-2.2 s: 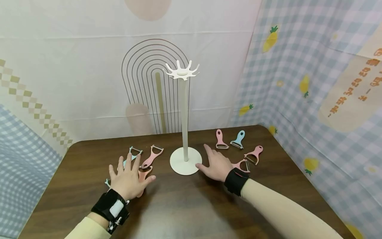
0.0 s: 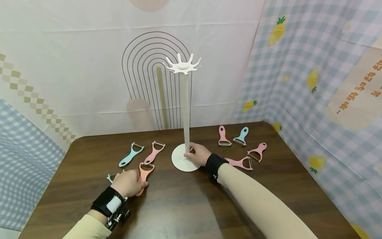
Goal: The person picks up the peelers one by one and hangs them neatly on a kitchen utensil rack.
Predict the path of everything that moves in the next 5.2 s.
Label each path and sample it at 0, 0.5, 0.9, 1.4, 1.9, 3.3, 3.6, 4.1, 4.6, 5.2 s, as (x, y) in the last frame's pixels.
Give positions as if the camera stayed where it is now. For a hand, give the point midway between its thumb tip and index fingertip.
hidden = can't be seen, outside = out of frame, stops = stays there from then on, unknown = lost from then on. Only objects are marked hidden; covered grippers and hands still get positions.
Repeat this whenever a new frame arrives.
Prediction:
orange peeler: (144, 175) (145, 175) (145, 169) (146, 141) (148, 121) (175, 78) (177, 78) (175, 77) (177, 80) (176, 80)
left hand: (144, 183) (143, 184) (142, 171) (147, 144) (148, 127) (176, 74) (180, 72) (177, 71) (178, 76) (168, 87)

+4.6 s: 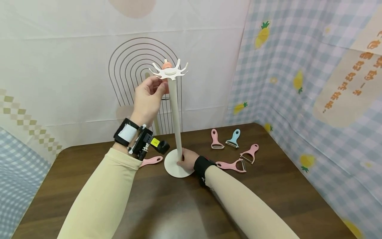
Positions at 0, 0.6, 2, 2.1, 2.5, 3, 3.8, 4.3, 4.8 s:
pink peeler: (150, 161) (150, 161) (152, 161) (152, 162) (152, 163) (153, 163) (153, 163) (153, 161) (150, 147)
left hand: (167, 82) (157, 93) (153, 164) (153, 165) (151, 166) (150, 165) (151, 167) (150, 164) (150, 151)

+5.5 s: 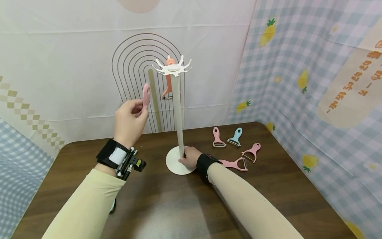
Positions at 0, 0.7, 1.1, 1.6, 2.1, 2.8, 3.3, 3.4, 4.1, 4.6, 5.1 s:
pink peeler: (146, 99) (152, 77) (153, 75) (155, 75) (157, 76) (161, 81) (162, 84) stops
left hand: (147, 105) (155, 84) (156, 80) (158, 81) (160, 81) (160, 88) (142, 112) (140, 118) (129, 158) (127, 162) (127, 163)

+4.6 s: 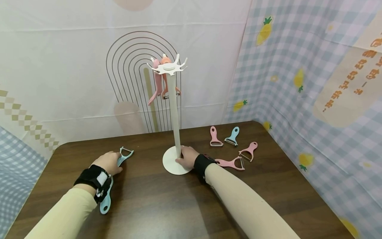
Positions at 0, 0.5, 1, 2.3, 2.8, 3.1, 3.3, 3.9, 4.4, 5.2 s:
light blue peeler: (122, 159) (122, 159) (123, 158) (122, 149) (123, 133) (125, 124) (126, 118) (128, 106) (127, 101) (132, 84)
left hand: (123, 164) (124, 164) (122, 163) (121, 150) (123, 133) (125, 125) (128, 116) (130, 102) (127, 92) (131, 77)

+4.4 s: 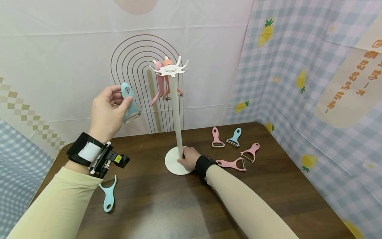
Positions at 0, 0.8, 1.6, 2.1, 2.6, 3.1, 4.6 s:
light blue peeler: (130, 102) (135, 85) (146, 74) (149, 75) (153, 79) (158, 91) (158, 91)
left hand: (130, 93) (134, 79) (146, 71) (151, 71) (154, 77) (148, 91) (113, 192)

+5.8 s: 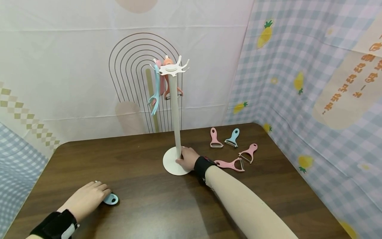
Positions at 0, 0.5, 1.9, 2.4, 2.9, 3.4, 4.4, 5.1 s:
light blue peeler: (108, 199) (108, 197) (106, 193) (122, 175) (147, 157) (151, 131) (155, 95) (158, 95)
left hand: (107, 194) (107, 192) (105, 192) (123, 176) (147, 157) (150, 130) (153, 95) (155, 93)

